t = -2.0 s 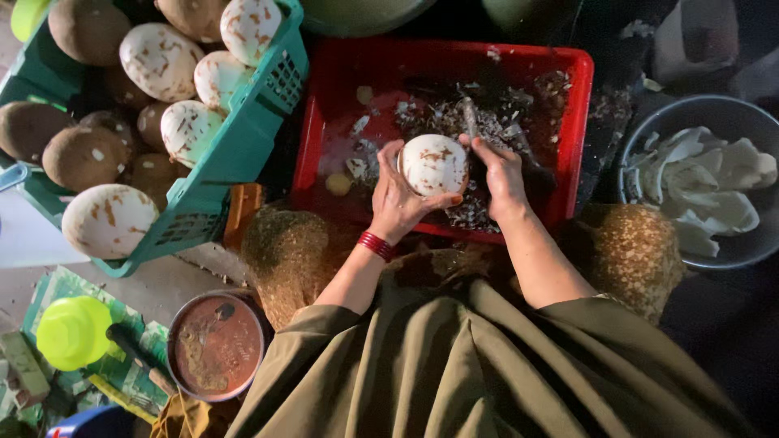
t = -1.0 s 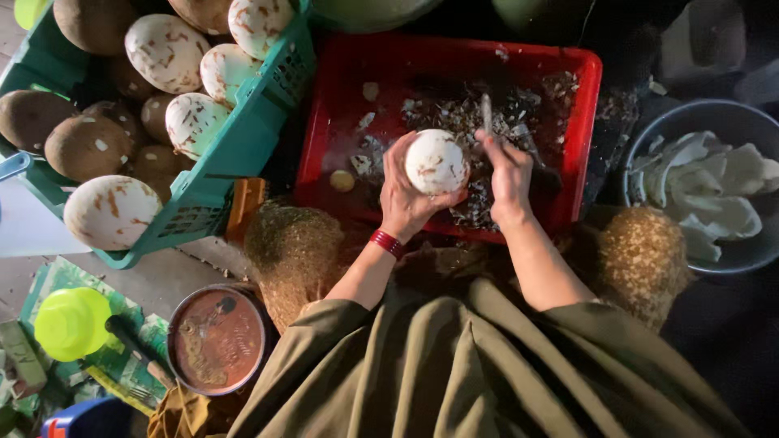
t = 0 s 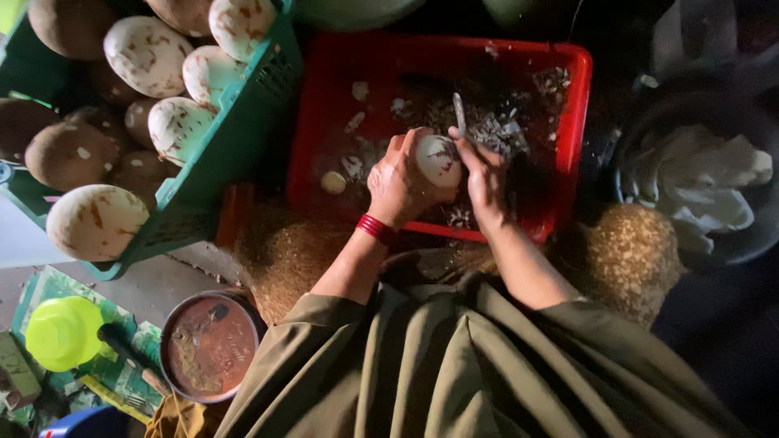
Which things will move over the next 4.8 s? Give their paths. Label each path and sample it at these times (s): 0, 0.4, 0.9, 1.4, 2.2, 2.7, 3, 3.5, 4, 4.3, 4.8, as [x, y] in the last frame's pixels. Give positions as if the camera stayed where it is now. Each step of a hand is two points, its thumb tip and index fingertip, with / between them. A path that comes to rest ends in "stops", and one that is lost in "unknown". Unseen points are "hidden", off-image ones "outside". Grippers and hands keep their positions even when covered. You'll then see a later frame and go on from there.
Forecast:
peeled white coconut: [433, 163] [434, 163] [402, 164] [384, 166] [358, 165] [315, 153] [297, 154] [274, 155] [247, 160] [231, 166] [209, 164]
metal peeler: [460, 117] [446, 114] [410, 139] [396, 123] [359, 140] [341, 122] [298, 147] [270, 131] [234, 157] [258, 141] [223, 146]
left hand: [456, 189]/[433, 138] [454, 186]/[429, 134] [425, 179]/[401, 134] [406, 188]/[383, 142] [377, 178]/[357, 139] [330, 177]/[299, 133] [312, 172]/[288, 129] [285, 173]/[271, 141] [257, 171]/[244, 148] [242, 181]/[227, 154] [219, 177]/[202, 152]
right hand: [468, 151]/[459, 136] [448, 136]/[440, 131] [421, 147]/[422, 134] [399, 147]/[397, 143] [379, 155]/[380, 142] [345, 140]/[340, 134] [308, 151]/[311, 141] [270, 149]/[274, 143] [244, 158]/[251, 157] [254, 147]/[258, 149] [222, 147]/[228, 149]

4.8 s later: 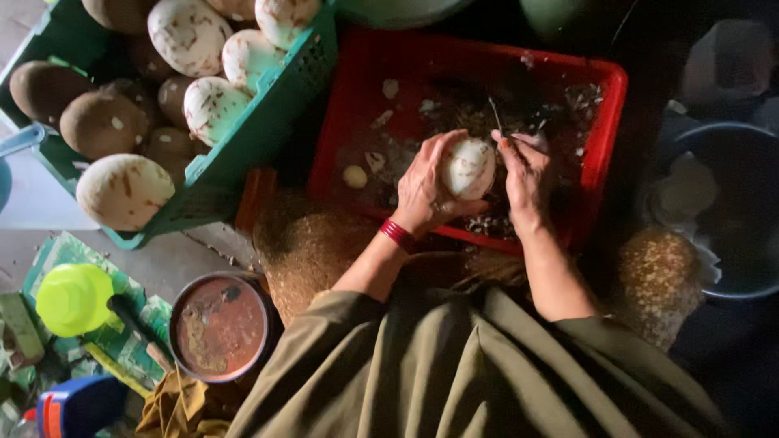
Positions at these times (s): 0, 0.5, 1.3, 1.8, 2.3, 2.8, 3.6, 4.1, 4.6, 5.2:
peeled white coconut: [466, 168] [558, 167] [695, 224] outside [723, 230] [742, 226] [647, 233] [644, 236] [631, 213] outside
metal peeler: [497, 119] hidden hidden hidden hidden outside [626, 196] [699, 157] hidden hidden
left hand: [478, 206]/[465, 132] [548, 199]/[524, 129] [707, 272]/[669, 165] outside [733, 290]/[703, 167] [761, 294]/[749, 163] [652, 249]/[655, 170] [645, 284]/[659, 196] [667, 261]/[606, 165] outside
right hand: [497, 123]/[504, 131] [559, 206]/[583, 120] [679, 266]/[728, 161] outside [767, 193]/outside [766, 200]/[746, 168] [690, 220]/[679, 181] [671, 189]/[663, 180] [684, 191]/[678, 156] outside

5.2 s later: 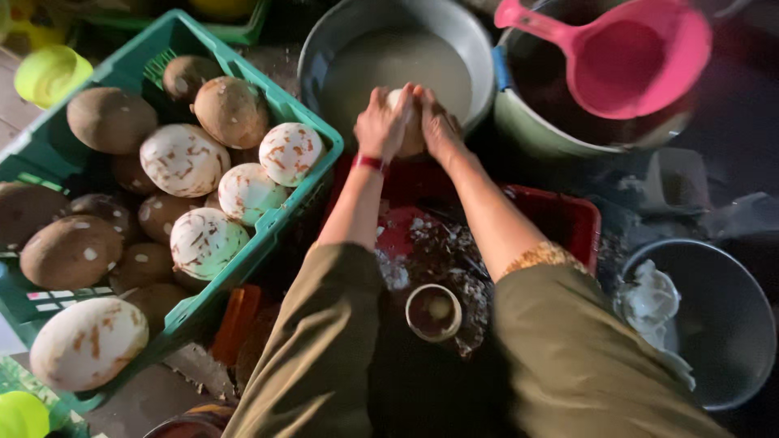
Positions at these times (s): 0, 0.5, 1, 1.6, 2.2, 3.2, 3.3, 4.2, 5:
peeled white coconut: [404, 118] [377, 105] [381, 115] [379, 121] [383, 119] [366, 89] [364, 89] [409, 189] [422, 206]
left hand: [415, 81]/[391, 79] [364, 88]/[357, 54] [367, 100]/[362, 69] [362, 92]/[364, 69] [374, 103]/[361, 87] [338, 86]/[323, 51] [337, 93]/[316, 51] [369, 224]/[361, 188] [358, 249]/[362, 216]
right hand: [411, 71]/[410, 67] [369, 101]/[362, 76] [369, 120]/[350, 82] [360, 121]/[347, 87] [375, 114]/[360, 83] [384, 79]/[380, 51] [388, 87]/[385, 53] [393, 212]/[391, 181] [434, 261]/[432, 232]

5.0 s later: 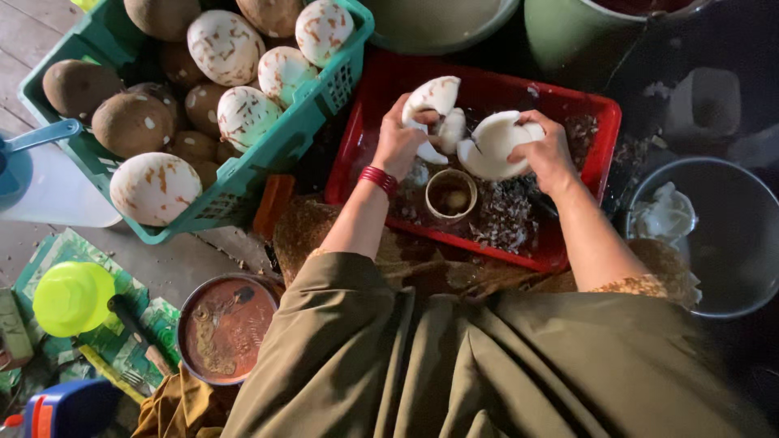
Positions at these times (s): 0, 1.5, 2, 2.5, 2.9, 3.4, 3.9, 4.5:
peeled white coconut: [477, 131] [667, 228] [667, 228] [667, 228] [667, 228] [667, 228] [667, 228] hidden
large chunk of white coconut flesh: hidden hidden hidden hidden [386, 27] [371, 56] [513, 115] [636, 202]
small piece of white coconut flesh: [431, 153] [453, 140] [398, 104] [384, 103] [373, 89] hidden hidden hidden
left hand: [427, 136]/[434, 99] [451, 135]/[459, 122] [402, 101]/[397, 97] [385, 100]/[379, 97] [367, 83]/[370, 79] [358, 80]/[386, 63] [494, 98]/[524, 100] [537, 105]/[532, 81]
right hand: [509, 155]/[510, 123] [536, 154]/[534, 135] outside outside [368, 5]/[368, 21] [371, 47]/[376, 29] [546, 120]/[536, 116] [562, 144]/[551, 135]

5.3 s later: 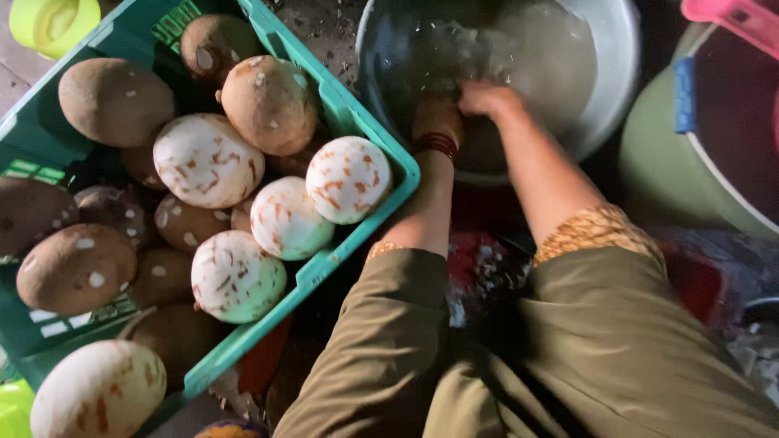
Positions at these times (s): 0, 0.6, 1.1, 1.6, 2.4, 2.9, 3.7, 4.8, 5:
metal peeler: hidden hidden hidden hidden hidden hidden [580, 323] [551, 328] [565, 331]
brown unpeeled coconut: [77, 268] [77, 268] [77, 268] [85, 242] [398, 337] [534, 381] [527, 376] [519, 382] [531, 390]
left hand: [465, 97]/[460, 85] [546, 157]/[550, 173] [520, 288]/[512, 251] [139, 190]/[96, 166] [411, 422]/[381, 305] outside/[511, 357] outside/[495, 339] [543, 427]/[505, 359] outside/[526, 361]
right hand: [452, 107]/[448, 91] [563, 202]/[578, 140] [750, 377]/[761, 351] [551, 327]/[549, 296] [607, 340]/[602, 329] [588, 346]/[601, 319] [599, 361]/[577, 354] [567, 368]/[550, 339] [578, 369]/[552, 340]

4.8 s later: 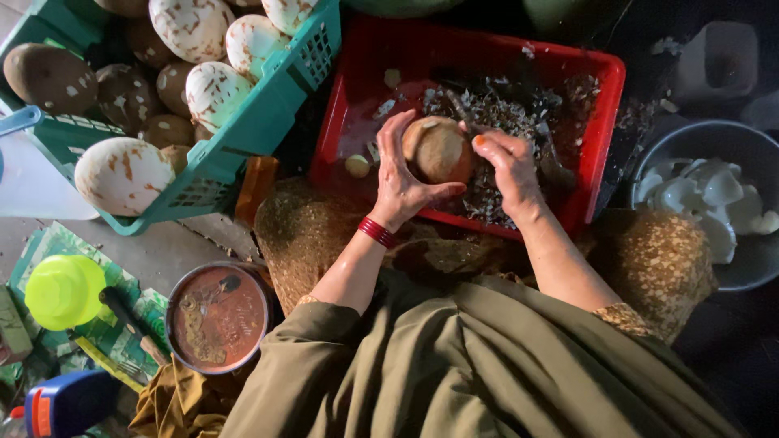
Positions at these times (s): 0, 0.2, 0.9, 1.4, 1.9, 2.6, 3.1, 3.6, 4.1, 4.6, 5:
metal peeler: [463, 116] [470, 110] [472, 126] [434, 143] [461, 109] [469, 126] [445, 152] [463, 109] [464, 117] [471, 110] [467, 97]
brown unpeeled coconut: [437, 151] [447, 155] [453, 157] [451, 157] [452, 155] [451, 152] [447, 161] [454, 159] [457, 164] [456, 159] [451, 150]
left hand: [461, 185]/[414, 114] [465, 189]/[432, 117] [467, 190]/[439, 125] [473, 186]/[437, 123] [470, 192]/[443, 127] [471, 184]/[441, 117] [466, 171]/[449, 118] [467, 192]/[449, 132] [467, 199]/[450, 130] [473, 191]/[460, 127] [471, 182]/[443, 122]
right hand: [479, 144]/[466, 131] [484, 138]/[466, 127] [469, 143]/[463, 146] [464, 152]/[462, 135] [463, 143]/[453, 136] [474, 136]/[470, 126] [456, 151]/[459, 140] [468, 134]/[457, 143] [465, 132]/[459, 125] [477, 131]/[466, 126] [469, 133]/[455, 129]

